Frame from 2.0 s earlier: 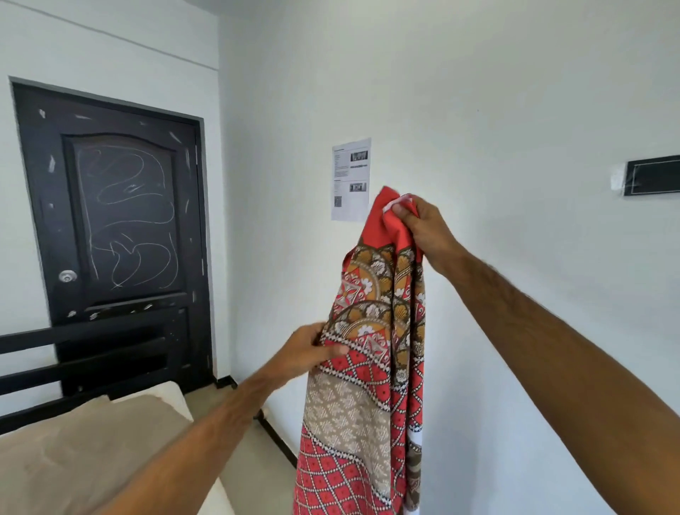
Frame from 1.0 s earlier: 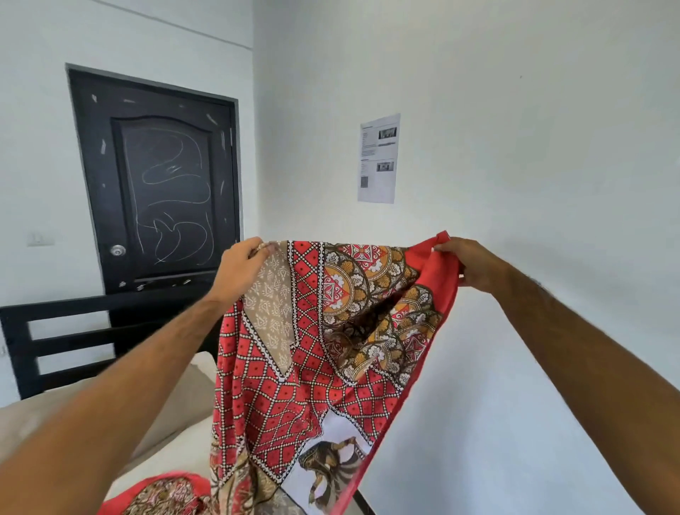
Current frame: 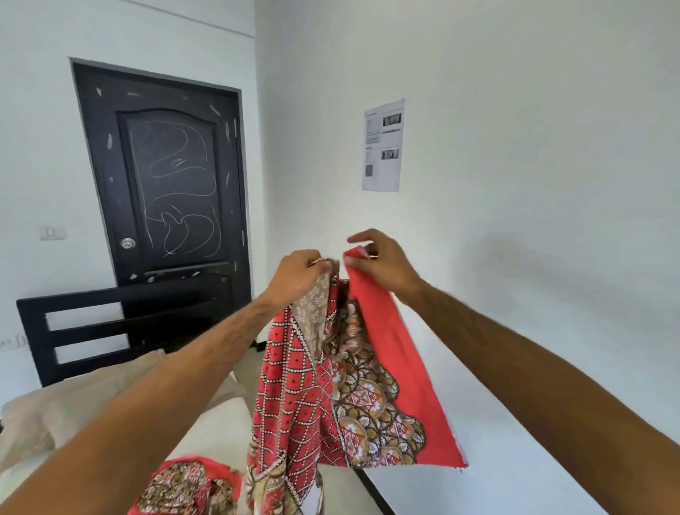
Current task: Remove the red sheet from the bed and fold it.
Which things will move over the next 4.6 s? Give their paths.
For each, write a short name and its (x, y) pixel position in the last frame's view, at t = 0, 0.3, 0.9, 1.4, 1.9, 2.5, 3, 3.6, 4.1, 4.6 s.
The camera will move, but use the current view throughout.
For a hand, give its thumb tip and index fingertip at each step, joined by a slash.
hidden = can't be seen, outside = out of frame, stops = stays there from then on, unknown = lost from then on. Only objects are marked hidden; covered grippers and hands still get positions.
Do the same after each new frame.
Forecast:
red patterned bed sheet: (335, 382) (331, 403) (360, 400) (337, 417) (330, 444) (356, 447) (326, 464) (319, 494) (320, 485) outside
left hand: (326, 262)/(317, 278) (341, 262)/(331, 278) (331, 383)/(331, 372) (335, 295)/(334, 298) (351, 334)/(346, 306) (313, 380)/(312, 373) (334, 336)/(333, 341) (311, 434)/(307, 413) (301, 391)/(297, 394) (331, 427)/(316, 408)
right hand: (346, 265)/(350, 252) (339, 277)/(340, 269) (414, 231)/(414, 231) (382, 298)/(380, 274) (351, 304)/(354, 298) (422, 292)/(424, 290) (356, 350)/(350, 323) (363, 333)/(363, 329) (379, 379)/(378, 359) (339, 383)/(338, 376)

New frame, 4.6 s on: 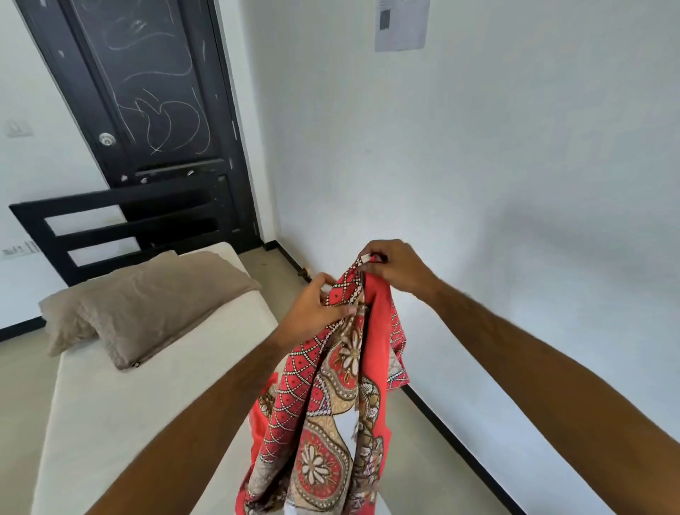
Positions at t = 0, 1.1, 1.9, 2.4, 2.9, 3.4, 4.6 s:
red patterned bed sheet: (331, 388) (335, 378) (320, 328) (319, 343) (301, 401) (345, 353) (336, 352)
left hand: (357, 309)/(340, 293) (343, 286)/(336, 273) (249, 279)/(245, 270) (264, 296)/(257, 295) (306, 291)/(305, 282) (302, 347)/(300, 306) (224, 286)/(233, 291)
right hand: (362, 270)/(360, 263) (350, 275)/(348, 267) (403, 228)/(399, 221) (393, 243)/(393, 228) (319, 288)/(313, 282) (348, 246)/(346, 243) (392, 258)/(388, 253)

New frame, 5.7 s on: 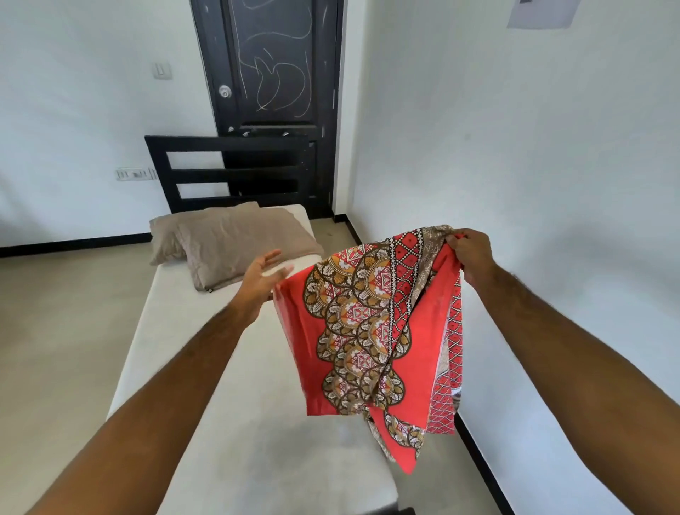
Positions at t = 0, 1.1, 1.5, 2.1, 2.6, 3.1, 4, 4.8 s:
red patterned bed sheet: (377, 329) (352, 316) (373, 345) (429, 347) (446, 359) (475, 381) (519, 369) (623, 493)
left hand: (294, 272)/(286, 258) (284, 226)/(285, 224) (391, 215)/(386, 217) (458, 234)/(447, 245) (483, 251)/(475, 263) (494, 251)/(502, 253) (597, 313)/(579, 270) (651, 455)/(662, 434)
right hand: (446, 242)/(443, 238) (442, 259)/(443, 257) (447, 238)/(450, 232) (462, 240)/(468, 230) (493, 247)/(492, 247) (494, 263)/(499, 254) (601, 279)/(584, 275) outside

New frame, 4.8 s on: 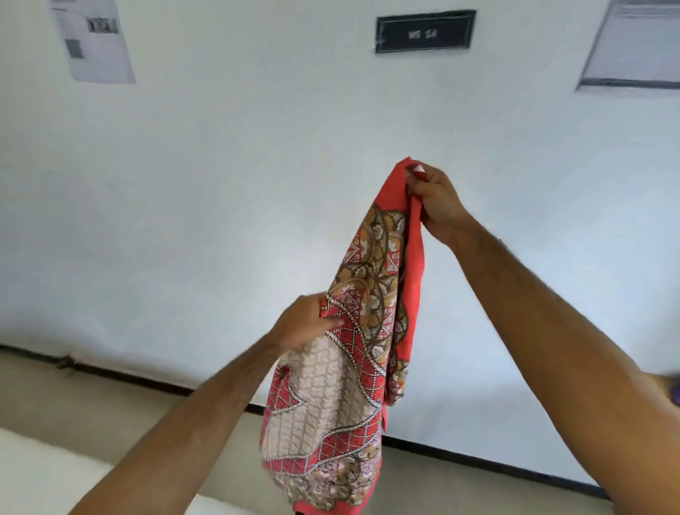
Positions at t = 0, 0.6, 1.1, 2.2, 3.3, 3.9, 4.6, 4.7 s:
red patterned bed sheet: (345, 356) (532, 423) outside (548, 485) outside outside outside outside
left hand: (344, 327)/(341, 313) outside (590, 434)/(564, 407) (487, 438)/(480, 426) outside outside outside outside
right hand: (409, 181)/(401, 180) (593, 173)/(586, 163) (618, 254)/(608, 254) outside (399, 371)/(337, 332) (18, 392)/(43, 397) outside outside

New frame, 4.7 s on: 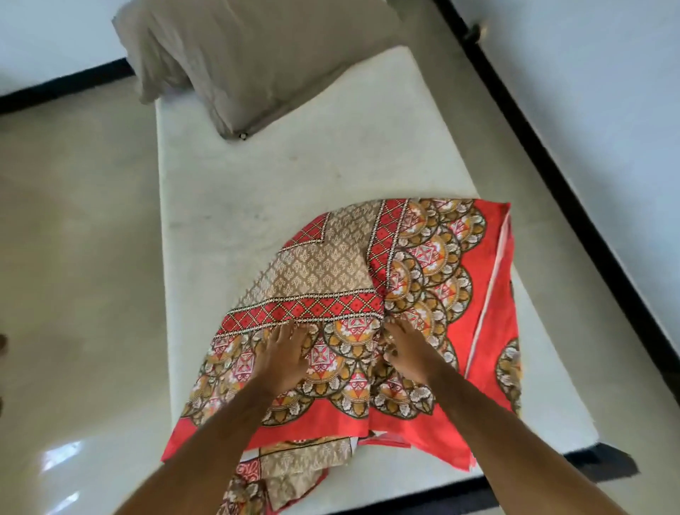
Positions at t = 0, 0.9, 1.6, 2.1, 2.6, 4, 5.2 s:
red patterned bed sheet: (356, 324) (297, 337) (337, 367) (348, 359) (334, 356) (277, 304) (253, 314)
left hand: (307, 360)/(304, 324) (220, 354)/(229, 333) (219, 361)/(232, 342) (268, 402)/(280, 389) (240, 344)/(254, 339) (173, 310)/(214, 294) (147, 327)/(152, 334)
right hand: (387, 352)/(385, 321) (195, 368)/(243, 350) (313, 451)/(339, 430) (292, 427)/(310, 404) (225, 479)/outside (188, 374)/(201, 388) (115, 416)/(128, 416)

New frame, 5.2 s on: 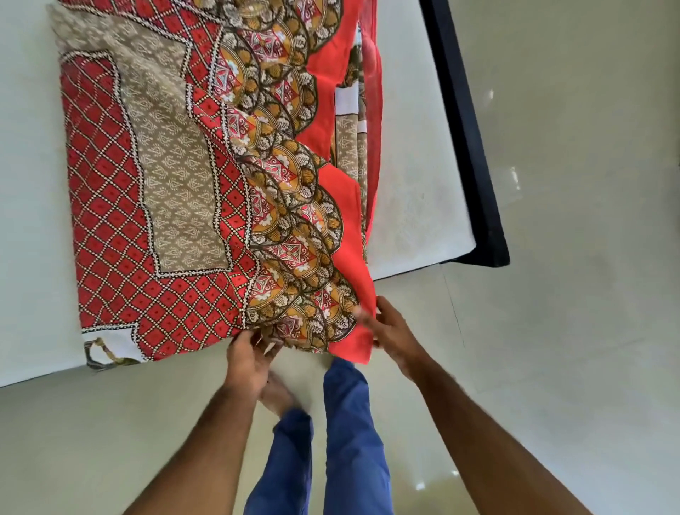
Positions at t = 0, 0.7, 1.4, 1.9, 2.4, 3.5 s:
red patterned bed sheet: (228, 175) (213, 134) (210, 82) (211, 20) (213, 44) (225, 186)
left hand: (255, 333)/(264, 326) (232, 248)/(213, 219) (254, 90)/(230, 56) (319, 19)/outside (302, 54)/(289, 23) (125, 345)/(106, 367)
right hand: (351, 318)/(353, 312) (367, 198)/(365, 189) outside outside outside (270, 347)/(271, 354)

